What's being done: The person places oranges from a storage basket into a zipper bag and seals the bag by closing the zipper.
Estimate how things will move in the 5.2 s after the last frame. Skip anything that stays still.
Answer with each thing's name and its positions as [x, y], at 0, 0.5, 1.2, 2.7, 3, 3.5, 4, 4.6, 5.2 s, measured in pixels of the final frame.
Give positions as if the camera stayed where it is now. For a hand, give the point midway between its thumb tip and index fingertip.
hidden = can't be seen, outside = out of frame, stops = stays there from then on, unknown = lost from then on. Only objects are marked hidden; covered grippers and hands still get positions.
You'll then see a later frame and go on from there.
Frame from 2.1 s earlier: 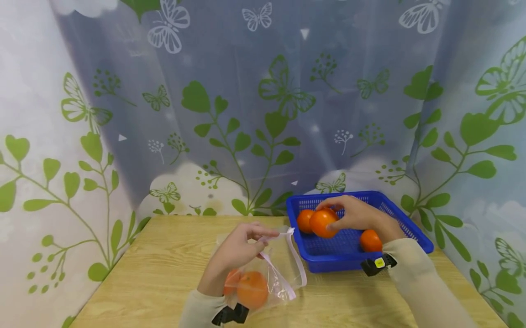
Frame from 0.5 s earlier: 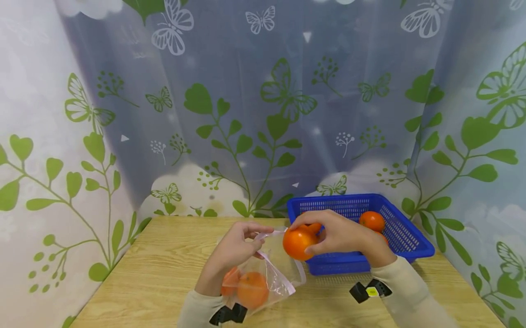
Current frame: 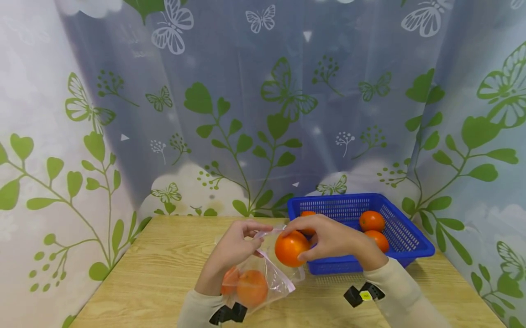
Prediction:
orange: [292, 248] [287, 255] [285, 258] [269, 256] [267, 256] [258, 260] [255, 264] [241, 266] [240, 267]
right hand: [289, 244] [283, 253] [280, 255] [268, 251] [264, 251] [261, 246] [267, 254] [265, 259] [275, 245]

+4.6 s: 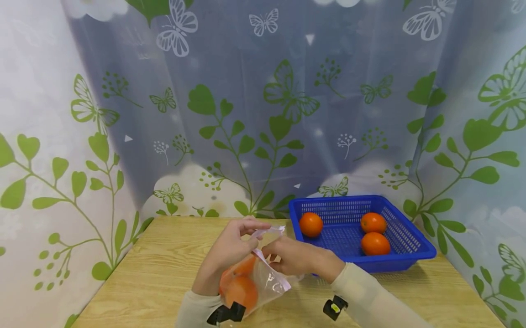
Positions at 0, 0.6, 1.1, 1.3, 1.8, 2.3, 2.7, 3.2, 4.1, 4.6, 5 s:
left hand: [266, 231] [265, 229] [265, 230] [264, 229] [269, 234] [272, 238] stops
right hand: [267, 260] [277, 246] [300, 230] [307, 227] [321, 226] [329, 225] [334, 224] [350, 228] [366, 233] stops

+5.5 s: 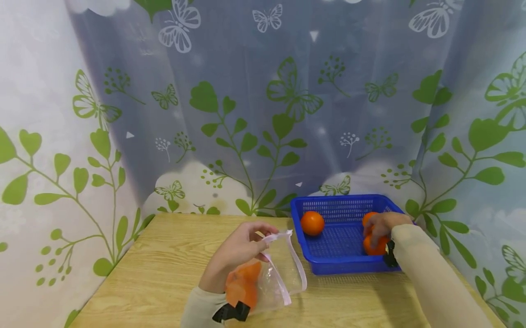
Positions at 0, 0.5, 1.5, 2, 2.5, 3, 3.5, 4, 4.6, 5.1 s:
orange: [376, 244] [377, 244] [376, 244] [375, 243] [373, 239] [361, 232] [355, 226] [345, 226] [334, 229] [331, 233]
right hand: [364, 238] [368, 235] [365, 238] [364, 235] [361, 229] [350, 225] [344, 220] [334, 221] [327, 225] [324, 228]

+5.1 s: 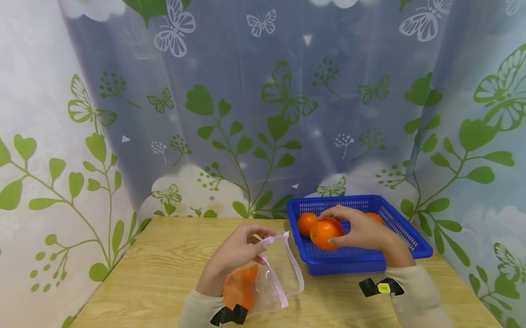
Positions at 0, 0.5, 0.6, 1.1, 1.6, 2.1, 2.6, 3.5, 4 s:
orange: [326, 233] [322, 241] [321, 242] [319, 248] [317, 251] [313, 252] [309, 255] [308, 258] [305, 259]
right hand: [321, 229] [317, 235] [316, 237] [316, 242] [314, 245] [311, 245] [306, 250] [303, 252] [300, 253]

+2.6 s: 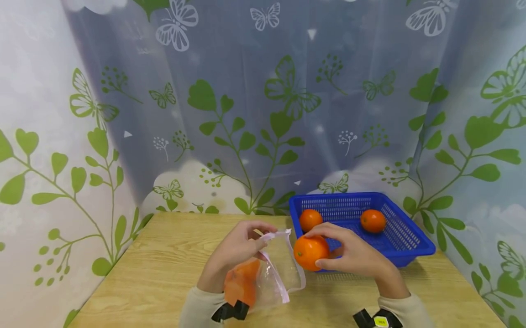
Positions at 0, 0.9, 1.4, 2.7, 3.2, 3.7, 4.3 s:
orange: [311, 251] [310, 254] [307, 255] [290, 268] [288, 271] [287, 273] [286, 276]
right hand: [308, 246] [305, 249] [303, 250] [286, 261] [283, 264] [283, 268] [282, 271]

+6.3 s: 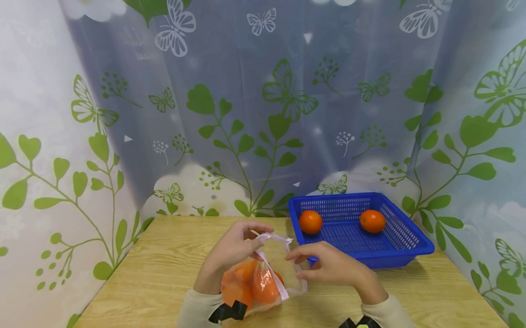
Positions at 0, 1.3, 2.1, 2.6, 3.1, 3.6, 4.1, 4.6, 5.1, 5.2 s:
right hand: [290, 263] [295, 258] [299, 254] [301, 246] [315, 225] [327, 211] [344, 210] [355, 210] [357, 214] [358, 215]

